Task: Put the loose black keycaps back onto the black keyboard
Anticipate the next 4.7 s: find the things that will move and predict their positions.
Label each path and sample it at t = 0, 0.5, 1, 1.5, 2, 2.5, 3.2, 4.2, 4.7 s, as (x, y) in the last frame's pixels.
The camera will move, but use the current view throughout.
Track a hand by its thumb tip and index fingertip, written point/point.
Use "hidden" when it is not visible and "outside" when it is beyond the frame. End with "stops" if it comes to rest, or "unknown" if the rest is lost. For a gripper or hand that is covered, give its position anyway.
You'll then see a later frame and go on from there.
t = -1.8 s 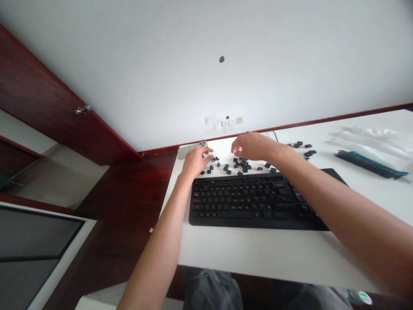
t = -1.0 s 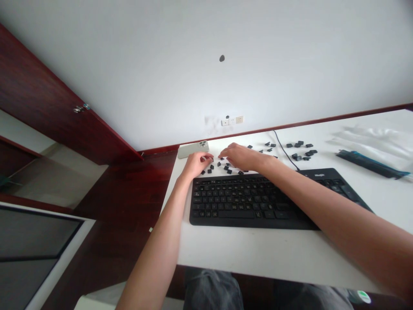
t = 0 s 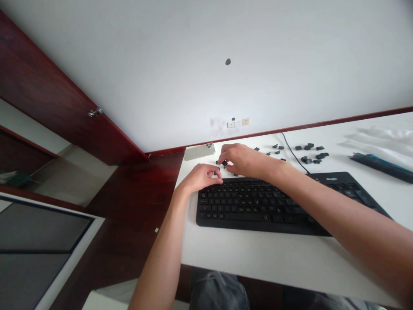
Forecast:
black keycap: (225, 164) (223, 177) (222, 180) (225, 179) (228, 186) stops
left hand: (224, 181)/(219, 181) (222, 181)/(220, 180) (219, 171)/(216, 173) (212, 160)/(210, 164) (214, 162)/(211, 165) stops
right hand: (230, 165)/(219, 166) (228, 177)/(223, 179) (226, 182)/(221, 185) (230, 177)/(222, 181) (236, 183)/(228, 187) (236, 187)/(230, 188) stops

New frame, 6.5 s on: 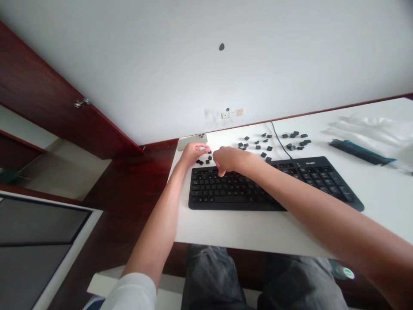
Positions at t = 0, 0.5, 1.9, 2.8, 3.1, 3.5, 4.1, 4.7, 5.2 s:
left hand: (211, 150)/(209, 149) (211, 146)/(210, 147) (216, 181)/(215, 170) (223, 204)/(219, 187) (226, 209)/(227, 192) (222, 194)/(219, 187) (221, 193)/(219, 186) (213, 192)/(217, 187) (215, 193)/(218, 188)
right hand: (221, 177)/(218, 170) (221, 145)/(220, 144) (238, 170)/(231, 169) (232, 193)/(230, 197) (233, 192)/(230, 194) (236, 187)/(230, 186) (235, 188)/(228, 188) (234, 193)/(230, 197) (232, 193)/(230, 198)

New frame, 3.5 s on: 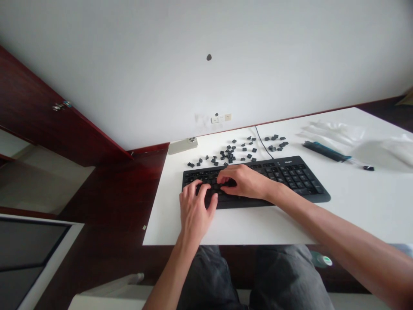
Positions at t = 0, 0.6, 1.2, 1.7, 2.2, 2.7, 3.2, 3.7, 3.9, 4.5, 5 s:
left hand: (213, 194)/(210, 188) (212, 193)/(210, 187) (205, 193)/(208, 188) (206, 194)/(209, 189) (184, 167)/(188, 166) (189, 145)/(191, 146) (192, 145)/(194, 147) (192, 146)/(194, 147) (192, 146)/(194, 147) (188, 145)/(190, 146) (185, 140)/(189, 148)
right hand: (226, 186)/(220, 186) (225, 188)/(219, 188) (224, 193)/(221, 197) (222, 192)/(221, 198) (226, 191)/(220, 194) (224, 192)/(220, 197) (222, 192)/(221, 197) (221, 194)/(226, 203) (220, 195)/(227, 203) (224, 139)/(225, 142) (223, 138)/(221, 141)

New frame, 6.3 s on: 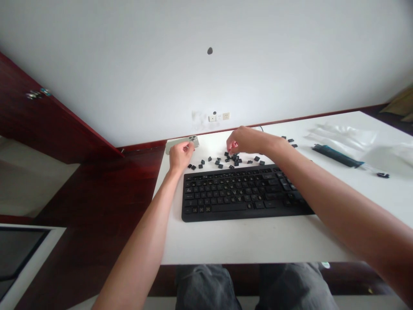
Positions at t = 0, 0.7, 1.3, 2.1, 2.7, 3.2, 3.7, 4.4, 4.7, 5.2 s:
black keycap: hidden hidden (209, 149) (208, 149) (194, 178) (193, 179) hidden hidden hidden hidden
left hand: (193, 144)/(193, 152) (206, 145)/(207, 152) (210, 150)/(209, 153) (206, 147)/(205, 153) (189, 139)/(190, 145) (189, 139)/(190, 145) (190, 141)/(191, 145) stops
right hand: (234, 151)/(229, 154) (219, 148)/(216, 149) (211, 148)/(208, 148) (212, 151)/(207, 151) (199, 178)/(193, 180) stops

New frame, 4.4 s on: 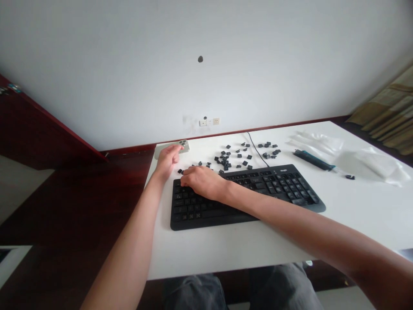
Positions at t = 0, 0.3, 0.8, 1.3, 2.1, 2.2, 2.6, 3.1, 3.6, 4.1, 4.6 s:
black keycap: hidden hidden hidden hidden (224, 152) (224, 152) (231, 152) (253, 182) (253, 186) stops
right hand: (188, 183)/(184, 187) (189, 182)/(183, 187) (189, 181)/(183, 187) (193, 170)/(187, 176) (226, 152)/(219, 153) (227, 152)/(219, 153) (234, 152)/(227, 152) (256, 187)/(251, 181) (254, 185)/(253, 189) (255, 186)/(256, 191) (256, 186)/(256, 192)

